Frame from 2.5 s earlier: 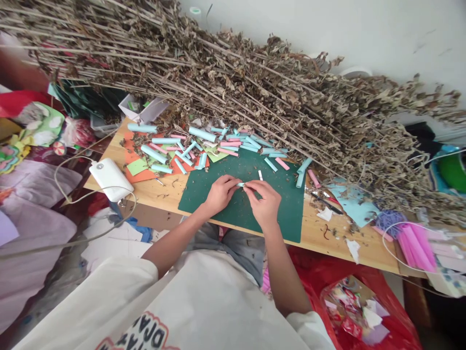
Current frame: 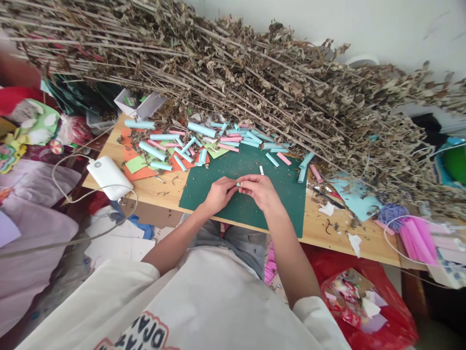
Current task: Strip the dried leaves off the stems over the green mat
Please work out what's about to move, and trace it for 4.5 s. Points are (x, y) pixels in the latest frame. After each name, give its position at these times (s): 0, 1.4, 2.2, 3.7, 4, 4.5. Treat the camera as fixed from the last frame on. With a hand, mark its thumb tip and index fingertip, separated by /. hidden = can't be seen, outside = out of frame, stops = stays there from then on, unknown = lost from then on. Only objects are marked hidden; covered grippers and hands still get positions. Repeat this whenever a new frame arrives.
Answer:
white pen-like stick: (262, 172) (262, 172) (262, 172) (258, 193) (251, 180) (263, 182)
right hand: (238, 184)/(238, 182) (239, 180)/(236, 178) (251, 180)/(250, 177) (250, 189)/(247, 188) (244, 180)/(242, 182) (255, 180)/(252, 182)

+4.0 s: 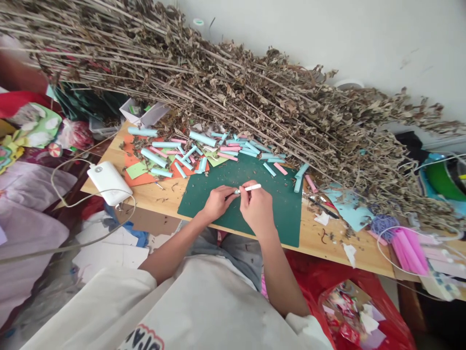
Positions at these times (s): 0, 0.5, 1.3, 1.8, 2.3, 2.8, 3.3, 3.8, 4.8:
white pen-like stick: (250, 189) (261, 192) (258, 199) (251, 190) (249, 190) (255, 200) (243, 193) (246, 194) (250, 194)
right hand: (243, 189)/(241, 191) (254, 189)/(251, 191) (251, 195)/(248, 195) (243, 189)/(242, 192) (241, 188)/(239, 191) (248, 184)/(244, 190) (257, 163)/(248, 183) (253, 167)/(247, 186) (280, 174)/(266, 194)

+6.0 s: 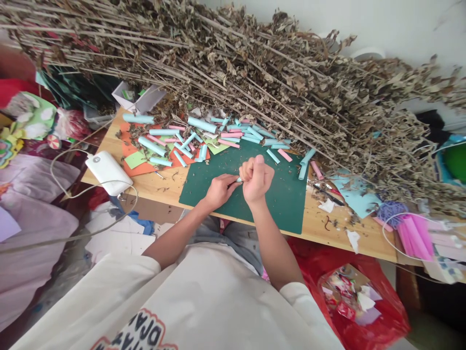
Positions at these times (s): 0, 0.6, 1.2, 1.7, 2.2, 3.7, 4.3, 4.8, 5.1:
light blue paper tube: (239, 180) (239, 179) (239, 177) (238, 178) (229, 164) (233, 170) (231, 170) (238, 175) (240, 174)
left hand: (240, 183)/(242, 182) (239, 182)/(242, 183) (240, 182)/(242, 183) (240, 181)/(240, 179) (231, 161)/(233, 164) (236, 168)/(237, 171) (236, 171)/(235, 170) (240, 179)/(241, 176) (241, 179)/(243, 176)
right hand: (263, 156)/(254, 179) (261, 155)/(254, 176) (258, 157)/(252, 178) (312, 166)/(296, 183) (256, 182)/(258, 183) (244, 183)/(244, 179) (253, 176)/(250, 172) (251, 179)/(248, 178) (256, 177)/(251, 174)

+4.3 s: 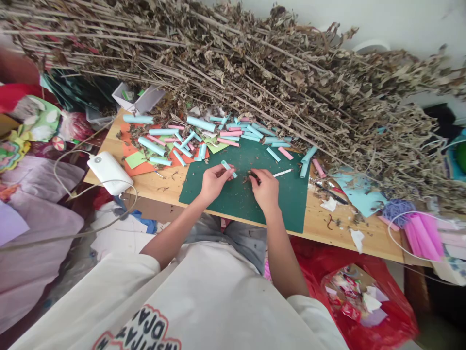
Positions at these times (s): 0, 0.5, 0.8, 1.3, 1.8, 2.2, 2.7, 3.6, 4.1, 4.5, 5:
light blue paper tube: (229, 169) (238, 174) stops
left hand: (234, 170)/(234, 169) (239, 178)/(241, 175) (240, 178)/(242, 175) (238, 179)/(242, 176) (241, 179)/(242, 177) (240, 180)/(242, 178) (239, 179)/(242, 176) stops
right hand: (252, 175)/(250, 171) (250, 178)/(247, 177) (254, 176)/(250, 173) (240, 178)/(238, 174) (246, 175)/(241, 174) (244, 177)/(238, 176) (242, 177)/(237, 178) (241, 174)/(240, 175) (240, 180)/(237, 176) (238, 175)/(238, 171) (238, 180)/(238, 176)

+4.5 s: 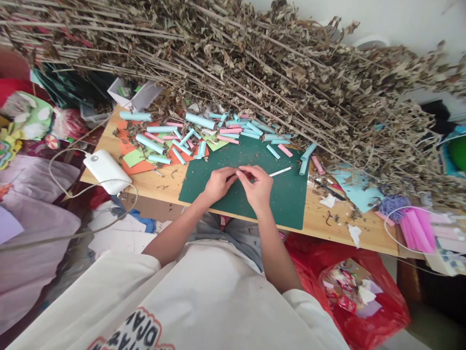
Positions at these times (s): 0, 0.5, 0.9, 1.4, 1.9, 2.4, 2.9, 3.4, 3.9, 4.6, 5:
white pen-like stick: (278, 172) (278, 172) (278, 172) (278, 172) (278, 172) (278, 172) (268, 177) (272, 172) (257, 182) (251, 169) (264, 175)
right hand: (239, 172)/(239, 168) (239, 178)/(238, 174) (241, 174)/(239, 170) (237, 182)/(232, 174) (240, 184)/(238, 170) (244, 180)/(238, 172) (269, 180)/(263, 178) (284, 172)/(283, 171) (261, 180)/(259, 181) (249, 163)/(247, 165) (265, 169)/(258, 170)

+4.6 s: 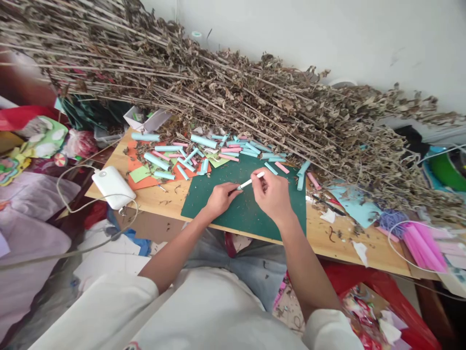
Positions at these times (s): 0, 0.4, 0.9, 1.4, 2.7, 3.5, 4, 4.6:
white pen-like stick: (252, 180) (264, 184) (252, 184) (271, 177) (267, 174) stops
small dried leaf piece: hidden hidden hidden hidden (251, 180) (247, 182) (241, 184) (241, 184)
right hand: (250, 176)/(248, 179) (265, 181)/(258, 183) (250, 183)/(247, 186) (270, 169)/(265, 176) (255, 183)/(249, 181) (255, 183)/(250, 185) (246, 187)/(239, 186) (245, 187)/(242, 183)

